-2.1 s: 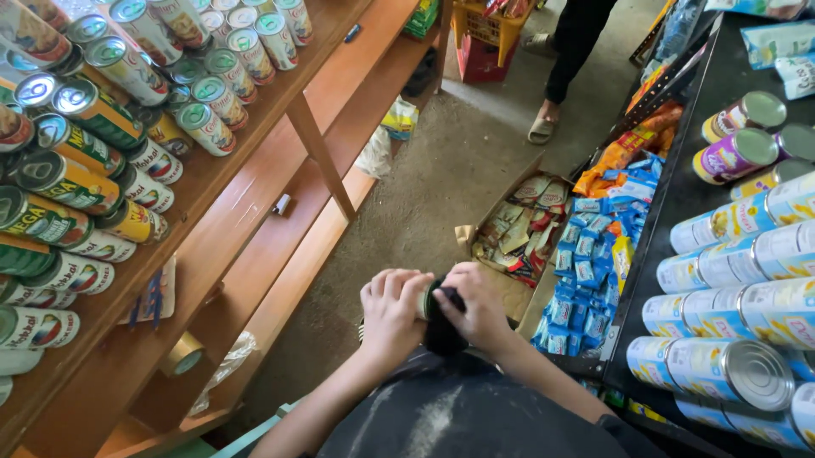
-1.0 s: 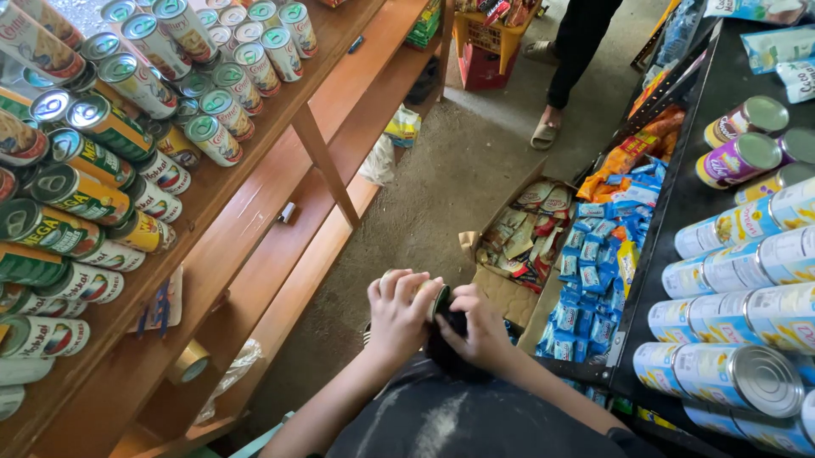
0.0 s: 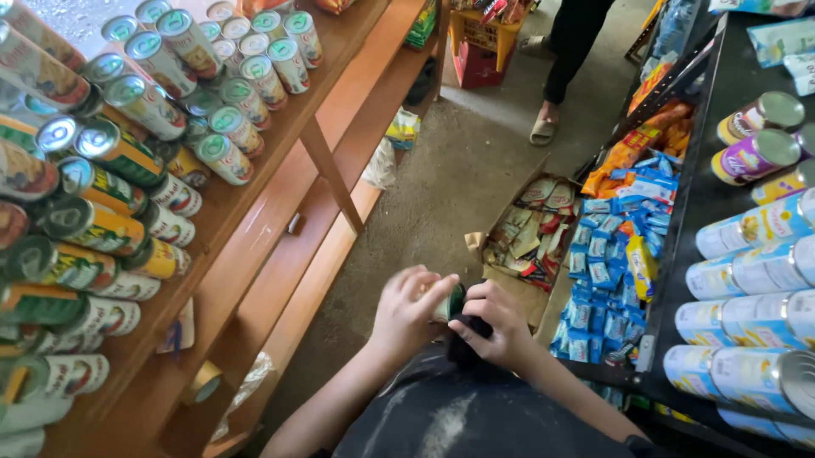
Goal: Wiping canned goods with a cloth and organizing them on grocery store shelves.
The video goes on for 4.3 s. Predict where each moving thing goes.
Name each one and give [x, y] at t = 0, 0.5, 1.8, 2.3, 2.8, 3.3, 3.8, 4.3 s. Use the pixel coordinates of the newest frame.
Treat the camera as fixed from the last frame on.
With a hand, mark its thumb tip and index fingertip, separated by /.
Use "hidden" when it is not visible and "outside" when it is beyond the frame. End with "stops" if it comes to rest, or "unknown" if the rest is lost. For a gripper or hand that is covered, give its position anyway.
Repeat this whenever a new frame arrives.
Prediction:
small tuna can with green lid: [444, 304] [383, 284] [358, 286] [364, 287] [363, 286] [358, 293] [356, 295] [362, 304]
black cloth: [469, 333] [413, 284] [385, 294] [382, 303] [383, 296] [378, 303] [372, 310] [386, 305]
left hand: [446, 319]/[455, 281] [384, 296]/[395, 254] [358, 296]/[369, 262] [363, 297]/[375, 269] [363, 298]/[372, 264] [360, 307]/[369, 273] [358, 307]/[368, 273] [359, 318]/[375, 280]
right hand: [450, 319]/[465, 312] [406, 272]/[417, 261] [381, 287]/[390, 272] [375, 288]/[384, 280] [376, 284]/[386, 278] [371, 289]/[382, 284] [366, 297]/[377, 291] [380, 291]/[391, 285]

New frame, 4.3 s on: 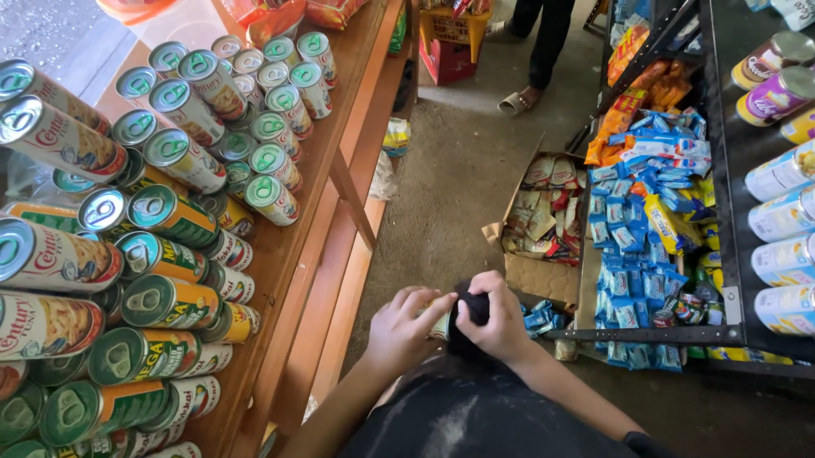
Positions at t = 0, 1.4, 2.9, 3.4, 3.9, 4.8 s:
small tuna can with green lid: [441, 321] [442, 312] [456, 322] [450, 315] [457, 320] [449, 315]
black cloth: [470, 318] [472, 328] [485, 327] [478, 325] [485, 323] [475, 335]
right hand: [459, 305]/[471, 296] [458, 316]/[467, 310] [470, 309]/[480, 307] [466, 318]/[474, 311] [472, 311]/[480, 301] [463, 324]/[469, 312]

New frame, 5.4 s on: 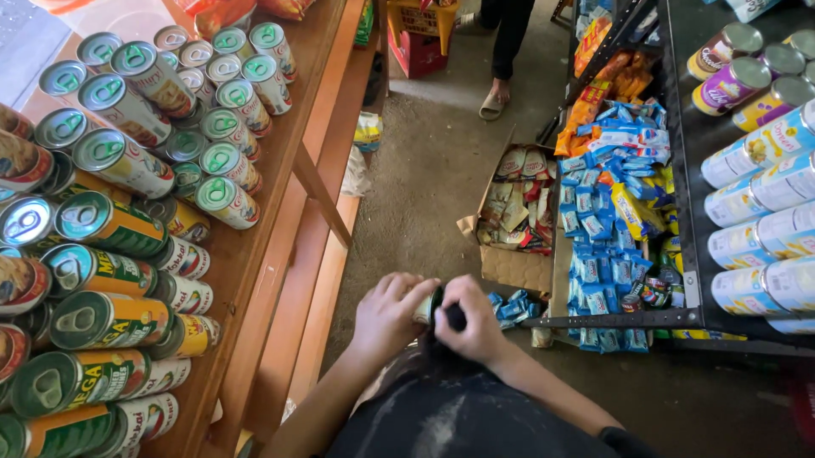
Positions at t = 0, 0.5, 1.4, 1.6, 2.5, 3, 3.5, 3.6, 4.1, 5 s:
small tuna can with green lid: [425, 308] [435, 315] [439, 317] [433, 313] [431, 317] [429, 304] [436, 319] [433, 313] [439, 313] [448, 312]
black cloth: [451, 323] [462, 331] [467, 320] [464, 319] [459, 318] [451, 324] [465, 318] [459, 320] [464, 316] [476, 323]
left hand: [420, 327]/[435, 285] [430, 329]/[447, 292] [434, 329]/[451, 290] [428, 325]/[445, 286] [426, 327]/[439, 288] [424, 319]/[441, 281] [433, 330]/[450, 293] [430, 326]/[444, 288] [434, 322]/[450, 288] [447, 319]/[455, 285]
right hand: [436, 308]/[446, 304] [444, 319]/[455, 317] [455, 307]/[464, 299] [453, 311]/[460, 300] [445, 307]/[451, 296] [441, 313]/[450, 307] [455, 303]/[463, 298] [448, 307]/[456, 301] [453, 303]/[458, 295] [468, 314]/[473, 295]

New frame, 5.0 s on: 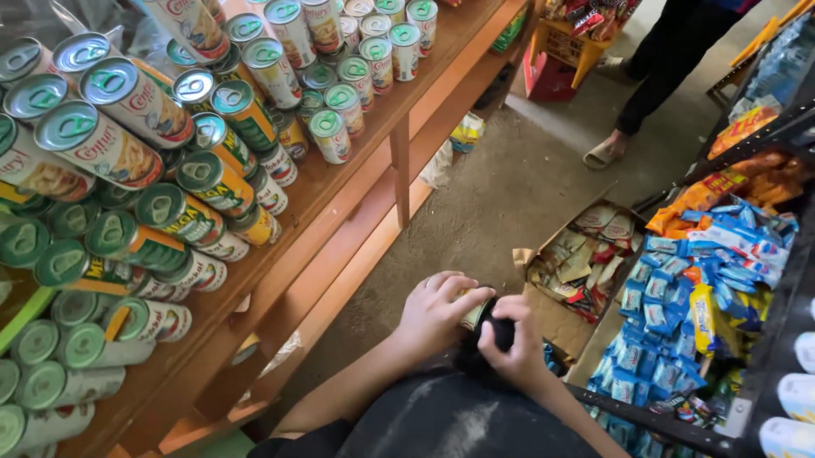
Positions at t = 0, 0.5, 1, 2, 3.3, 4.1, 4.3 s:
small tuna can with green lid: [472, 313] [537, 356] [581, 388] [568, 407] [578, 410] [558, 396] [576, 407]
black cloth: [494, 335] [561, 360] [597, 399] [595, 409] [606, 416] [593, 429] [608, 412]
left hand: [469, 319]/[489, 290] [525, 368]/[553, 331] [568, 395]/[594, 365] [559, 416]/[580, 385] [566, 414]/[590, 388] [554, 406]/[573, 373] [566, 415]/[590, 386]
right hand: [489, 324]/[502, 308] [553, 346]/[565, 329] [586, 386]/[600, 370] [585, 388]/[596, 380] [593, 398]/[599, 388] [571, 412]/[582, 394] [598, 391]/[604, 380]

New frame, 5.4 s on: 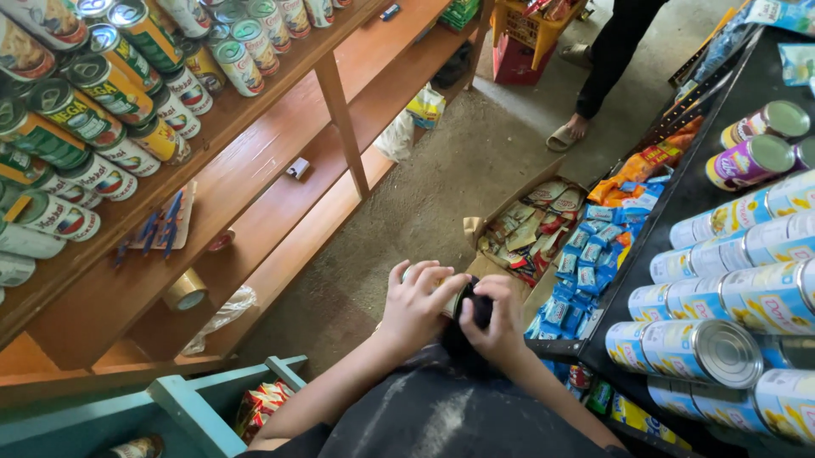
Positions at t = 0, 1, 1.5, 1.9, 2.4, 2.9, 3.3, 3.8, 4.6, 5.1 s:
small tuna can with green lid: [455, 300] [456, 298] [446, 297] [438, 298] [438, 309] [442, 299] [439, 303] [440, 303] [434, 303] [443, 310]
black cloth: [472, 321] [480, 313] [468, 319] [460, 324] [465, 312] [461, 319] [460, 316] [466, 308] [457, 316] [468, 313]
left hand: [445, 307]/[467, 278] [452, 298]/[475, 280] [444, 292]/[468, 276] [440, 299]/[459, 278] [436, 312]/[453, 284] [438, 307]/[458, 274] [435, 316]/[452, 277] [440, 312]/[452, 274] [431, 314]/[447, 275] [437, 324]/[457, 283]
right hand: [466, 298]/[478, 289] [475, 293]/[488, 287] [461, 299]/[475, 289] [453, 302]/[465, 291] [458, 290]/[470, 280] [454, 300]/[464, 287] [452, 298]/[461, 281] [460, 300]/[471, 274] [445, 305]/[452, 281] [460, 299]/[468, 276]

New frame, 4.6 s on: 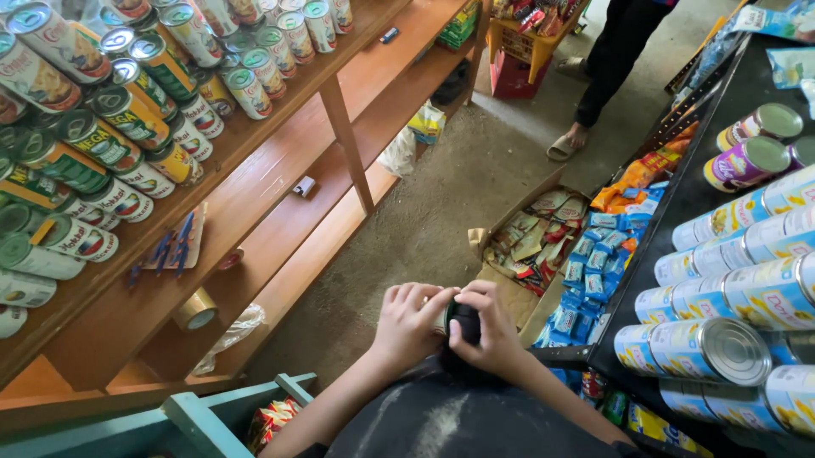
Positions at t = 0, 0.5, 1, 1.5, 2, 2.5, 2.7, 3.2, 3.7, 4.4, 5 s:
small tuna can with green lid: [442, 317] [451, 324] [446, 313] [447, 324] [441, 319] [447, 322] [444, 321] [436, 314] [427, 323] [400, 303] [394, 318]
black cloth: [465, 329] [476, 326] [468, 331] [474, 326] [463, 335] [474, 327] [467, 330] [462, 322] [462, 318] [426, 332] [431, 301]
left hand: [439, 328]/[454, 289] [445, 337]/[464, 297] [445, 322]/[462, 286] [444, 334]/[461, 296] [441, 330]/[457, 294] [443, 330]/[460, 296] [446, 329]/[459, 297] [436, 328]/[447, 289] [426, 303]/[435, 285] [370, 281]/[403, 286] [367, 288]/[403, 284]
right hand: [453, 318]/[459, 295] [467, 312]/[475, 289] [460, 318]/[468, 293] [463, 312]/[470, 287] [454, 323]/[461, 296] [461, 315]/[470, 289] [457, 319]/[464, 293] [453, 313]/[459, 286] [449, 301]/[461, 274] [410, 326]/[424, 295] [413, 305]/[433, 270]

